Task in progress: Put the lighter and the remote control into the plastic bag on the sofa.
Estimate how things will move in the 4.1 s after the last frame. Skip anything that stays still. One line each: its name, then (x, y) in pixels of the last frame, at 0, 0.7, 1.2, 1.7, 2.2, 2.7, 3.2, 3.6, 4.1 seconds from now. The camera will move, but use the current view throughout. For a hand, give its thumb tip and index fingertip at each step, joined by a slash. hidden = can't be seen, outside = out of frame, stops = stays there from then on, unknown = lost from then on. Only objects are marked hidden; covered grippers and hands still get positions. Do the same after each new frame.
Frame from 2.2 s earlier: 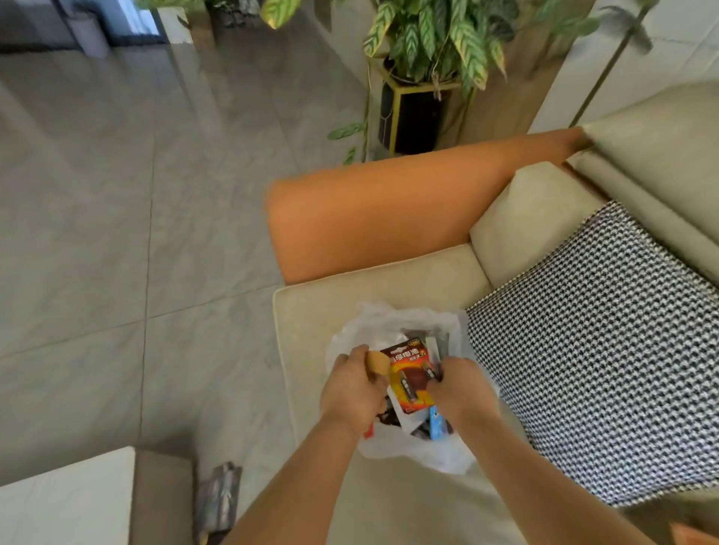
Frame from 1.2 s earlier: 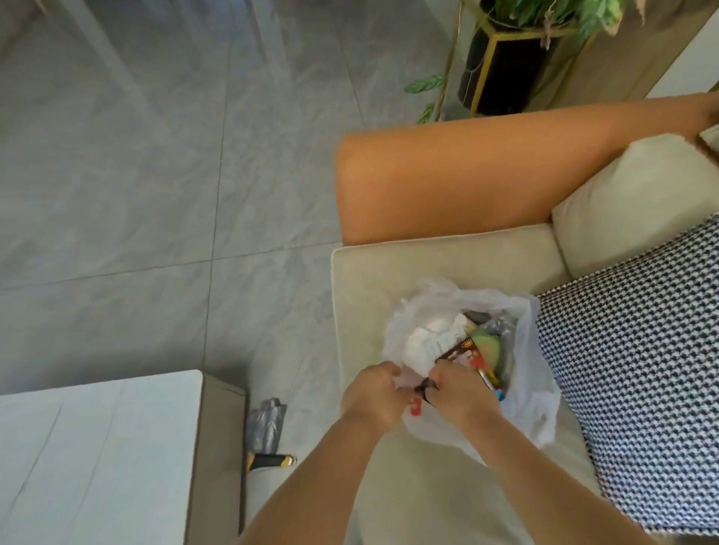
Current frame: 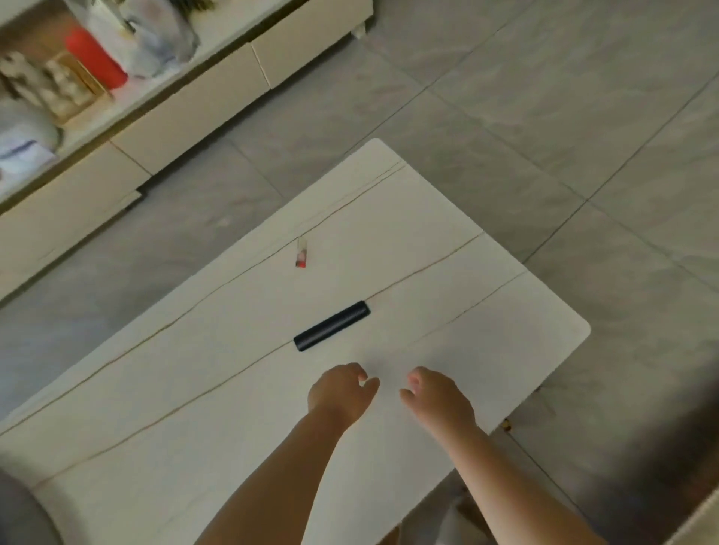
clear lighter with red top: (301, 253) (301, 253) (300, 244) (307, 266) (329, 294) (432, 334) outside hidden outside
black remote control: (331, 326) (331, 326) (334, 324) (333, 325) (370, 317) (475, 363) outside hidden hidden
left hand: (376, 373)/(367, 372) (321, 293)/(311, 287) (312, 264)/(298, 251) (308, 277)/(299, 275) (334, 303)/(329, 304) (427, 337)/(431, 343) outside unknown
right hand: (404, 381)/(408, 372) (342, 318)/(335, 298) (351, 317)/(337, 296) (354, 318)/(345, 302) (379, 326)/(386, 333) (483, 376)/(466, 380) outside unknown

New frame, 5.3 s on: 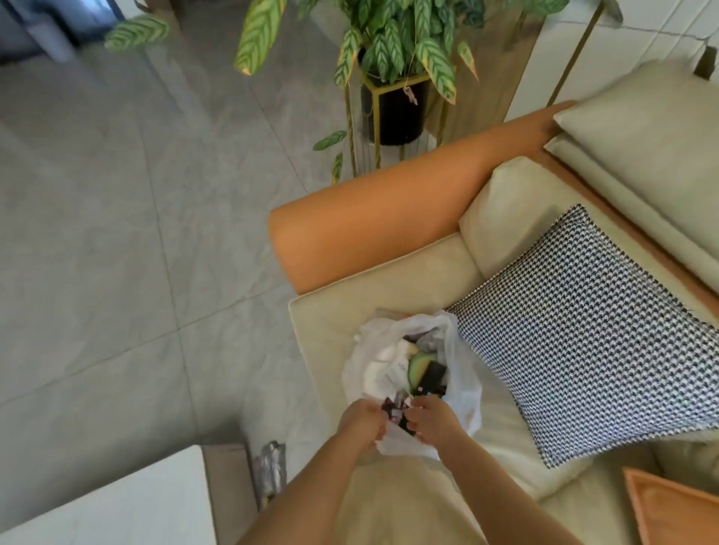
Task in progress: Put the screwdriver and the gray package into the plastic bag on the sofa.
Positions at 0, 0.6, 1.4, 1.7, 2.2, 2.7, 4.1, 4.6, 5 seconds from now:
clear lighter with red top: (398, 406) (376, 439) hidden hidden hidden hidden hidden hidden hidden
black and yellow screwdriver: (273, 502) (273, 502) (273, 502) (273, 502) (273, 502) (284, 496) (156, 509) (239, 484) (365, 410)
gray plastic package: (271, 470) (271, 470) (271, 470) (271, 470) (261, 472) (287, 452) outside outside (409, 436)
left hand: (384, 417)/(388, 420) outside (245, 511)/(253, 511) (266, 494)/(267, 492) (284, 495)/(280, 484) (282, 505)/(277, 496) (204, 493)/(197, 491) (271, 464)/(271, 464) (368, 400)/(366, 413)
right hand: (409, 413)/(405, 412) (285, 539)/(288, 529) (257, 496)/(259, 487) (272, 476)/(271, 470) (281, 464)/(260, 463) (302, 457)/(301, 446) (242, 510)/(267, 494) (374, 486)/(372, 510) (416, 422)/(416, 443)

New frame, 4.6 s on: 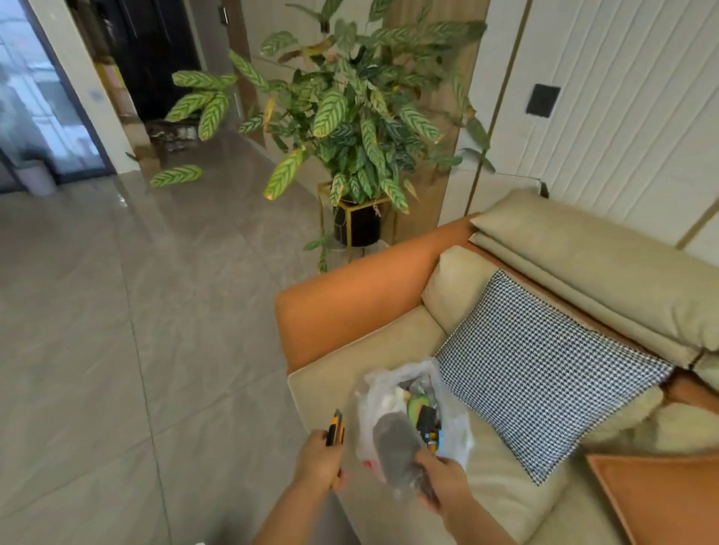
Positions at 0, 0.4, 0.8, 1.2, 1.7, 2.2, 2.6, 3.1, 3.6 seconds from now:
black and yellow screwdriver: (335, 433) (398, 396) (406, 372) (409, 363) (427, 378) stops
gray plastic package: (398, 452) (438, 378) (437, 358) (425, 339) (437, 348) (437, 348) (437, 348) (437, 348) hidden
white plastic bag: (413, 425) (413, 425) (413, 425) (413, 425) (413, 425) (406, 418) (421, 390) (433, 394) (435, 401)
left hand: (336, 449)/(338, 445) (393, 407)/(394, 415) (402, 386)/(399, 391) (414, 386)/(408, 381) (392, 391)/(393, 369) (393, 364)/(393, 358) (404, 316)/(409, 318) (418, 322)/(427, 317) (433, 340)/(425, 326)
right hand: (413, 460)/(415, 477) (431, 418)/(434, 431) (437, 418)/(437, 420) (424, 403)/(422, 399) (444, 426)/(460, 404) (455, 403)/(451, 380) (487, 363)/(475, 352) (496, 361)/(490, 354) (488, 362)/(487, 346)

